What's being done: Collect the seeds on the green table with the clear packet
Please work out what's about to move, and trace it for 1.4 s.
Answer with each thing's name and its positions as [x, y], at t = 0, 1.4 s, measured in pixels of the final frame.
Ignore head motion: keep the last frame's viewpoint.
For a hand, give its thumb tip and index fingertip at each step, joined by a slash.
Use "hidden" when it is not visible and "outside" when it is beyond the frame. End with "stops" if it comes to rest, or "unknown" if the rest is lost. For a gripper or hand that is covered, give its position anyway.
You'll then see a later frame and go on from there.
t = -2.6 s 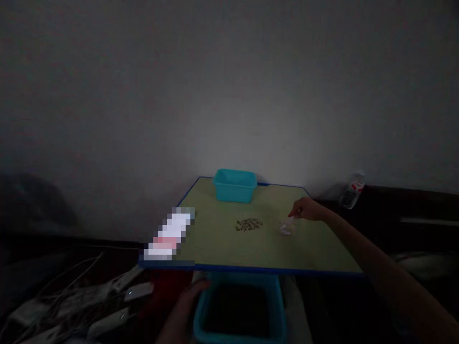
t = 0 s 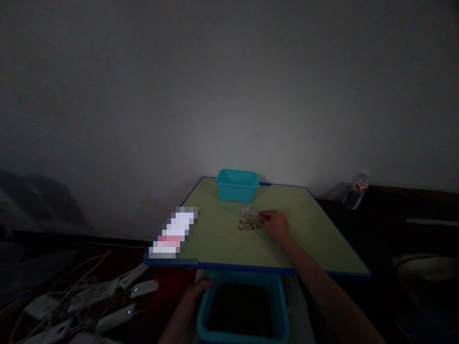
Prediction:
small clear plastic packet: [250, 214] [258, 223]
left hand: [214, 282]/[221, 278] [224, 276]/[225, 273]
right hand: [262, 217]/[259, 216] [270, 226]/[265, 225]

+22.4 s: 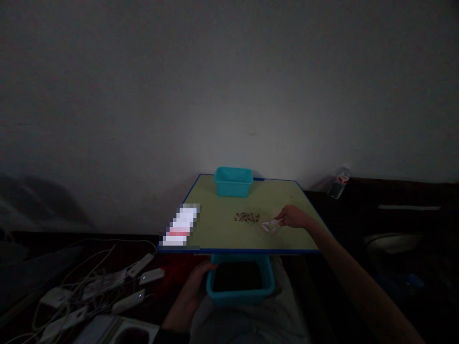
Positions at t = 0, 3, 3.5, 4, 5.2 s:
small clear plastic packet: [270, 226] [273, 224] [275, 223] [271, 221] [278, 215]
right hand: [282, 224]/[276, 219] [283, 225]/[279, 223] [284, 224]/[281, 220] [281, 222]/[277, 218] [285, 207]/[281, 208]

